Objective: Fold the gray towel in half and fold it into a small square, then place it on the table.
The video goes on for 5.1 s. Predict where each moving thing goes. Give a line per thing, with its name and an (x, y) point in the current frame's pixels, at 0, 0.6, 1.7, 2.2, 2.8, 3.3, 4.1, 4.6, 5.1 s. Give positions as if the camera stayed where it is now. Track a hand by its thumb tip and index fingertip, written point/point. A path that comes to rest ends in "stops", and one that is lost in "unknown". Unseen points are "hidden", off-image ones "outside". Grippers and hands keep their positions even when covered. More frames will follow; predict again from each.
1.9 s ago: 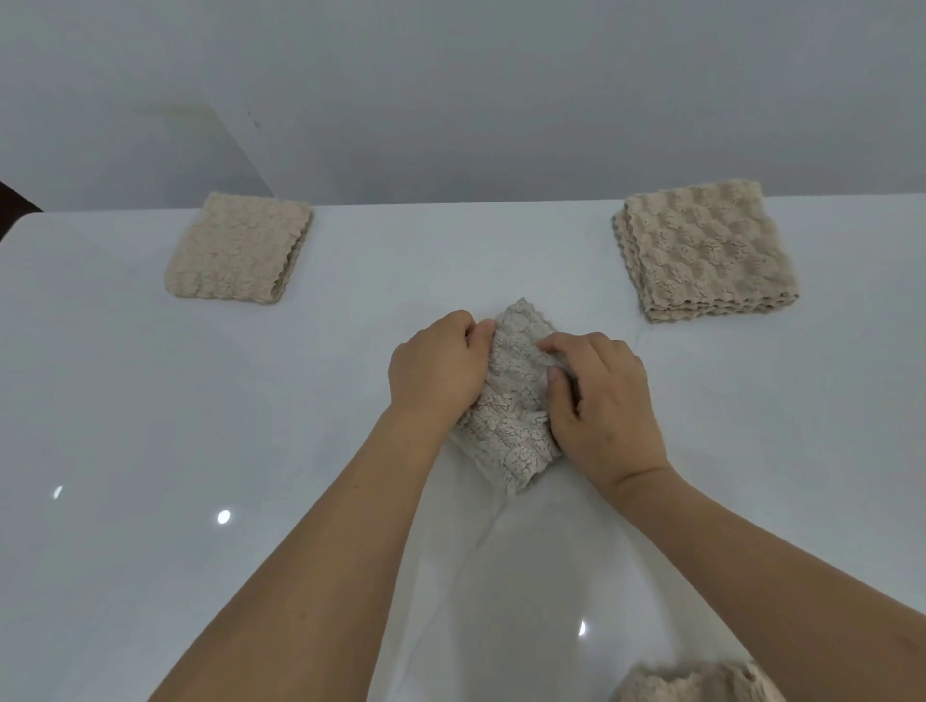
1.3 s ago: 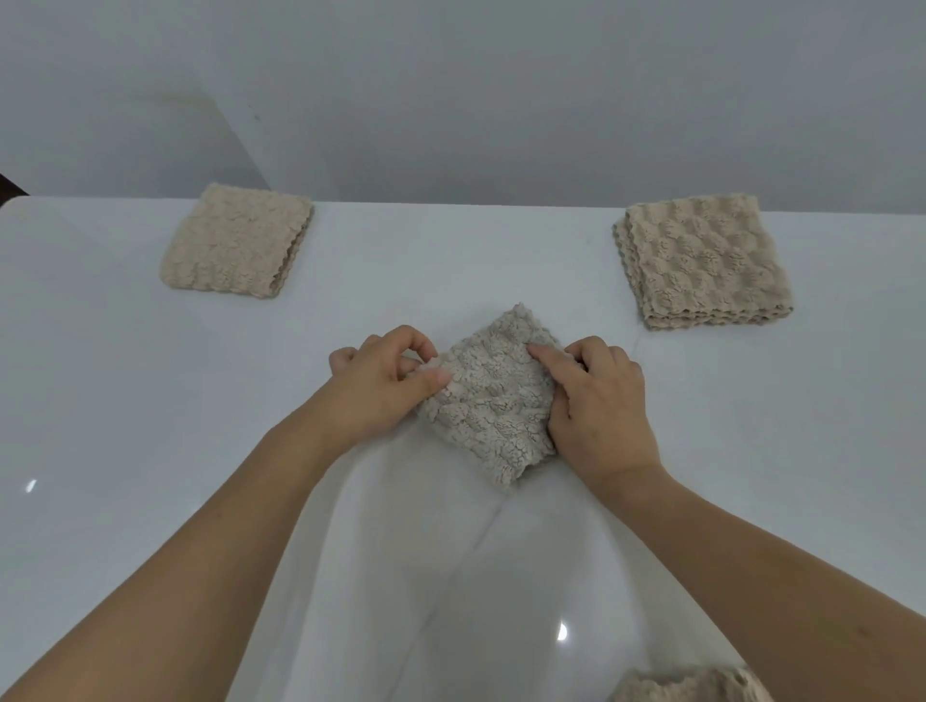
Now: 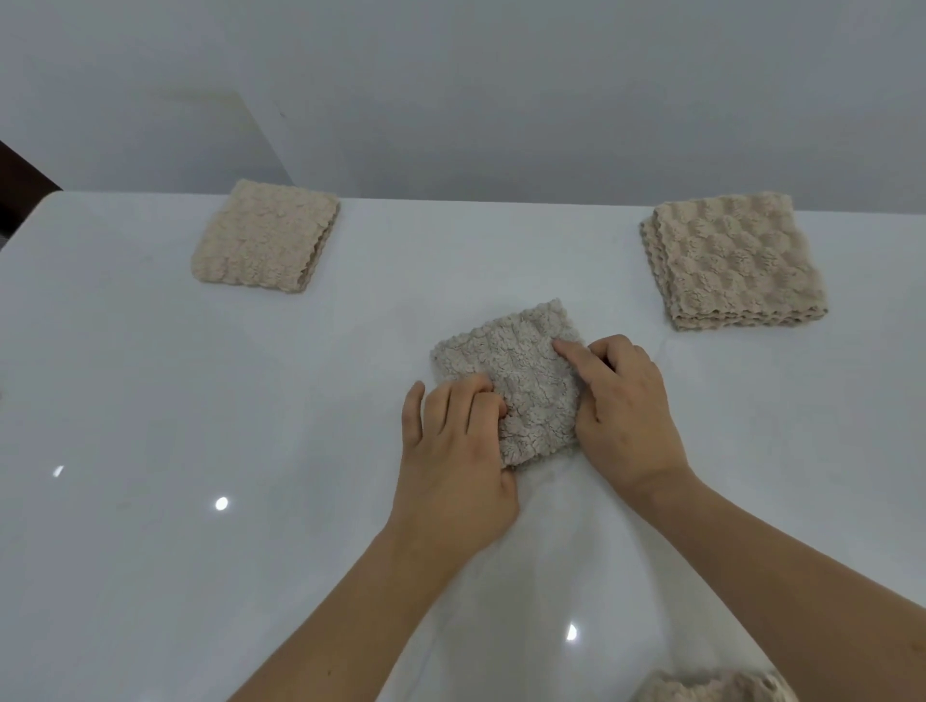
gray textured towel: (517, 384) (522, 392) (524, 394) (503, 411) (746, 455) (916, 488) outside outside outside
left hand: (493, 470)/(496, 425) (525, 431)/(504, 412) (499, 359)/(481, 335) (497, 337)/(480, 364) (716, 385)/(673, 414) (871, 438)/(833, 467) outside outside outside
right hand: (594, 385)/(563, 340) (595, 381)/(562, 339) (583, 387)/(565, 334) (572, 374)/(584, 408) (798, 361)/(787, 346) outside outside outside outside

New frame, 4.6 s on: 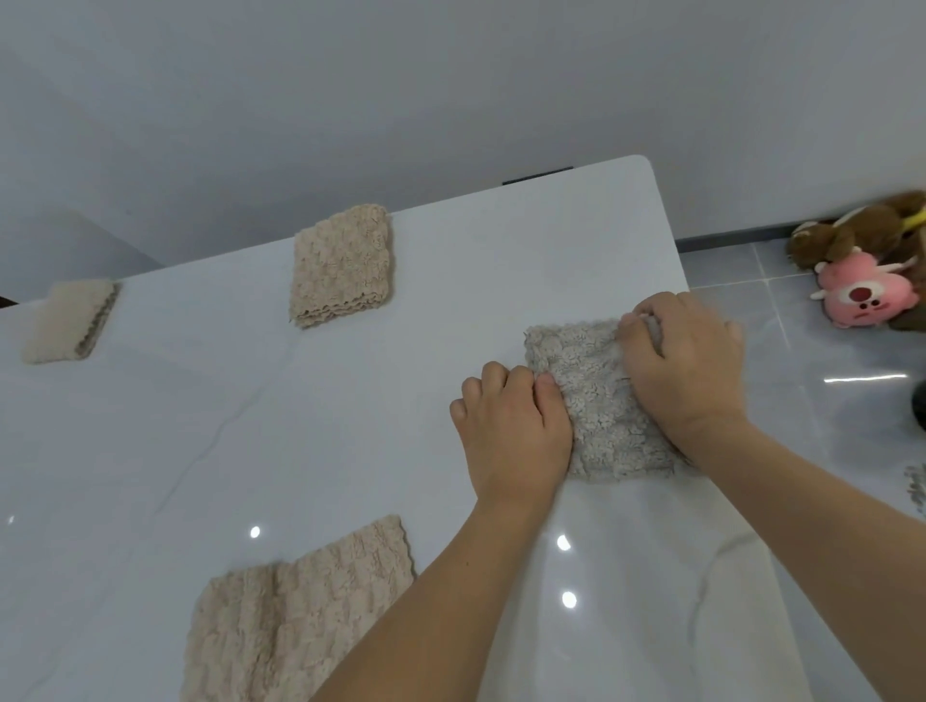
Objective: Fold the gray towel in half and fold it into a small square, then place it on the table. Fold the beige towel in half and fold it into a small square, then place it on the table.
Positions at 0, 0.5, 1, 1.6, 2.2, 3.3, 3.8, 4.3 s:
gray textured towel: (603, 401) (622, 398) (629, 395) (636, 386) stops
light beige textured towel: (294, 622) (294, 622) (294, 622) (294, 622) outside (344, 526) (376, 457) (373, 454)
left hand: (536, 376)/(539, 407) (546, 373)/(545, 407) (550, 375)/(554, 419) (477, 412)/(488, 389) (244, 594)/(208, 625) (273, 588)/(272, 601) (285, 457)/(287, 455) (280, 454)/(287, 479)
right hand: (639, 315)/(635, 325) (646, 332)/(640, 304) (663, 320)/(656, 321) (580, 361)/(565, 343) (358, 539)/(355, 544) (444, 392)/(459, 415) (468, 365)/(478, 353) (448, 352)/(468, 348)

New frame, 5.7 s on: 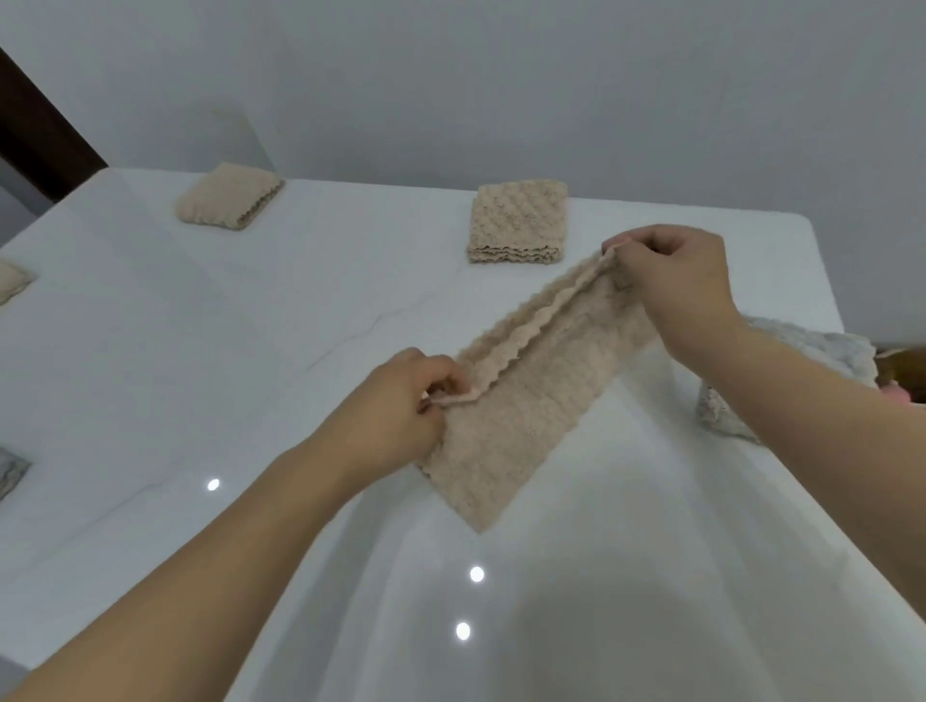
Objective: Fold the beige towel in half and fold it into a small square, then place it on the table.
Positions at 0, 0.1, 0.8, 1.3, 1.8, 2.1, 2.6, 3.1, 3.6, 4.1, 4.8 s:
light beige textured towel: (532, 384) (523, 364) (500, 411) (492, 386) (492, 386) (496, 376) (496, 391) (500, 408) (532, 368) stops
left hand: (429, 406)/(465, 396) (416, 380)/(451, 367) (429, 403)/(426, 372) (520, 446)/(498, 392) (508, 435)/(467, 385) (522, 403)/(475, 361) (443, 447)/(429, 394) (417, 441)/(429, 439) (531, 314)/(503, 339) (512, 295)/(496, 332) (490, 366)/(490, 362)
right hand: (622, 249)/(600, 249) (635, 236)/(612, 231) (555, 303)/(561, 272) (543, 363)/(542, 321) (546, 353)/(541, 317) (547, 352)/(541, 316) (574, 344)/(577, 315) (575, 337)/(568, 351) (584, 320)/(580, 326) (588, 336)/(585, 327) (580, 338)/(581, 334)

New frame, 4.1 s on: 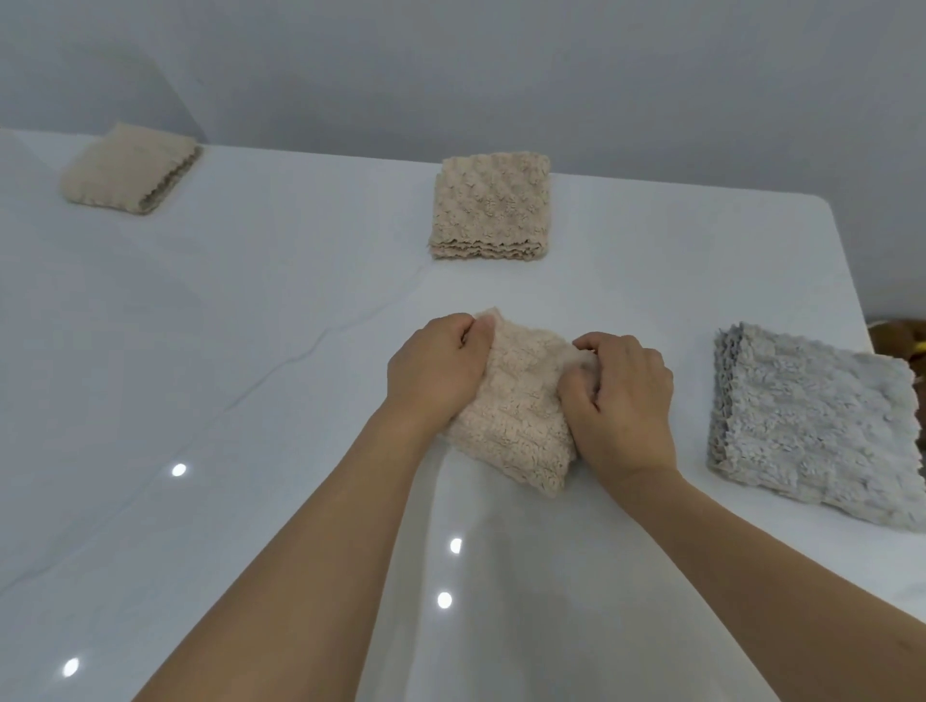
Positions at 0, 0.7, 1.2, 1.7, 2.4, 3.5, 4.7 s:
light beige textured towel: (514, 401) (513, 401) (494, 386) (494, 378) (496, 379) (510, 380) (495, 508)
left hand: (485, 310)/(467, 358) (459, 408)/(459, 399) (497, 439)/(464, 398) (513, 460)/(502, 426) (504, 478)/(505, 429) (453, 351)/(453, 359) (427, 490)/(413, 512)
right hand: (578, 364)/(573, 349) (568, 363)/(568, 354) (567, 355)/(577, 362) (580, 361)/(580, 368) (576, 360)/(581, 363) (577, 355)/(582, 372) (533, 431)/(541, 422)

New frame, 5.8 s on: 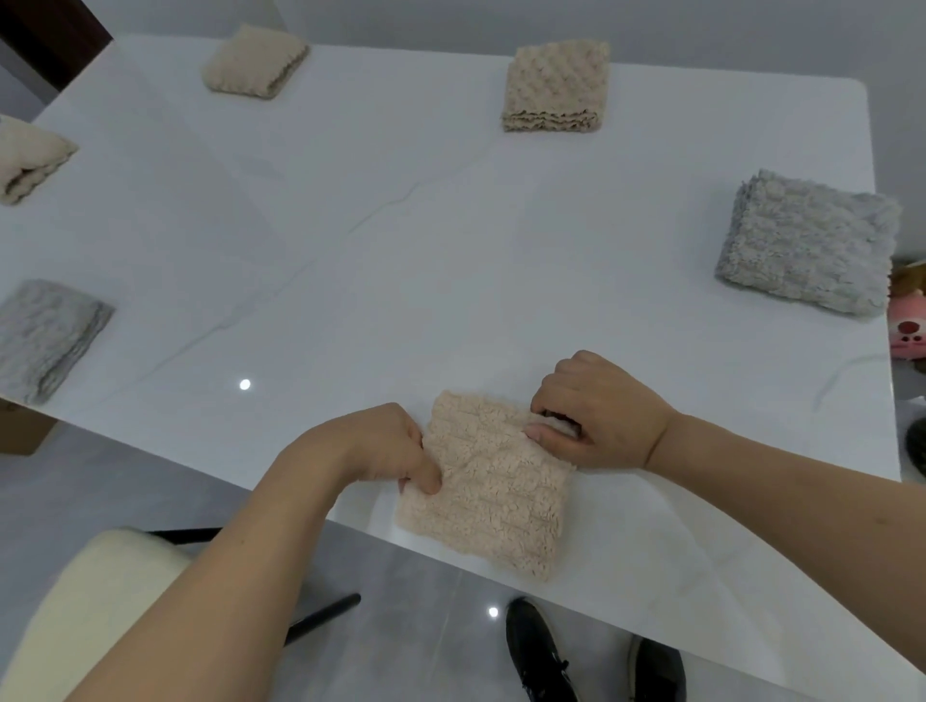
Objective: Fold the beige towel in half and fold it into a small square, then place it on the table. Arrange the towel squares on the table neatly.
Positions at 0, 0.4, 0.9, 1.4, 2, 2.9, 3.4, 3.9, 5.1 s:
gray textured towel: (810, 243) (810, 243) (810, 243) (810, 243) (815, 230) (810, 246) (795, 251) (772, 266) (768, 271)
light beige textured towel: (489, 482) (494, 487) (536, 452) stops
left hand: (434, 491)/(415, 485) (437, 478)/(426, 486) (545, 257)/(509, 249) (691, 208)/(617, 196) (788, 225)/(723, 230) (792, 215)/(706, 223) (779, 186)/(761, 158) (775, 213)/(750, 183) (756, 184)/(730, 152)
right hand: (526, 422)/(546, 415) (526, 428)/(541, 424) (648, 257)/(620, 238) (872, 146)/(819, 124) (836, 171)/(778, 157) (866, 135)/(825, 119) (887, 188)/(889, 154) (841, 210)/(844, 180) (844, 179)/(867, 144)

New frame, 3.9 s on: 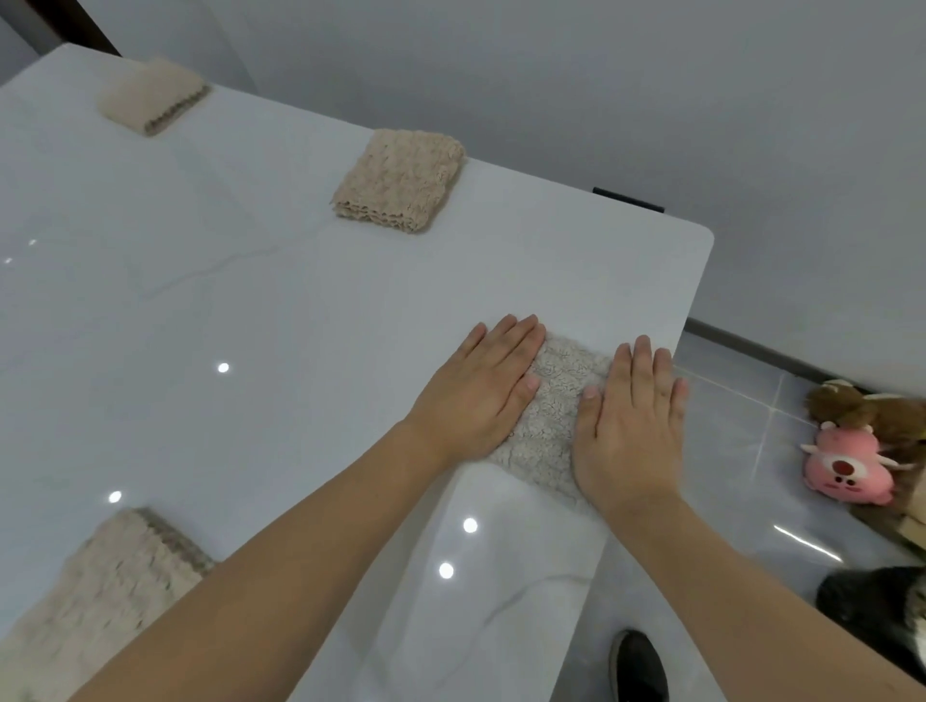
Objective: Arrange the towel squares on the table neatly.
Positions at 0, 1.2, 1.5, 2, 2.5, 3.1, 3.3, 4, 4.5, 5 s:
tan folded waffle towel: (399, 180) (399, 180) (399, 180) (399, 180) (405, 187) (414, 195) (413, 197) (400, 178) (403, 175) (395, 177)
left hand: (530, 374)/(535, 328) (496, 344)/(498, 297) (356, 290)/(358, 246) (313, 194)/(314, 164) (355, 126)/(370, 115) (381, 161)/(390, 138) (384, 163)/(391, 140) (306, 156)/(284, 150) (356, 169)/(326, 173) (380, 188)/(342, 184)
right hand: (598, 388)/(632, 346) (594, 358)/(643, 318) (459, 298)/(497, 256) (430, 196)/(464, 169) (413, 154)/(439, 129) (413, 181)/(432, 151) (416, 182)/(434, 152) (430, 112)/(426, 110) (404, 137)/(385, 136) (404, 161)/(384, 142)

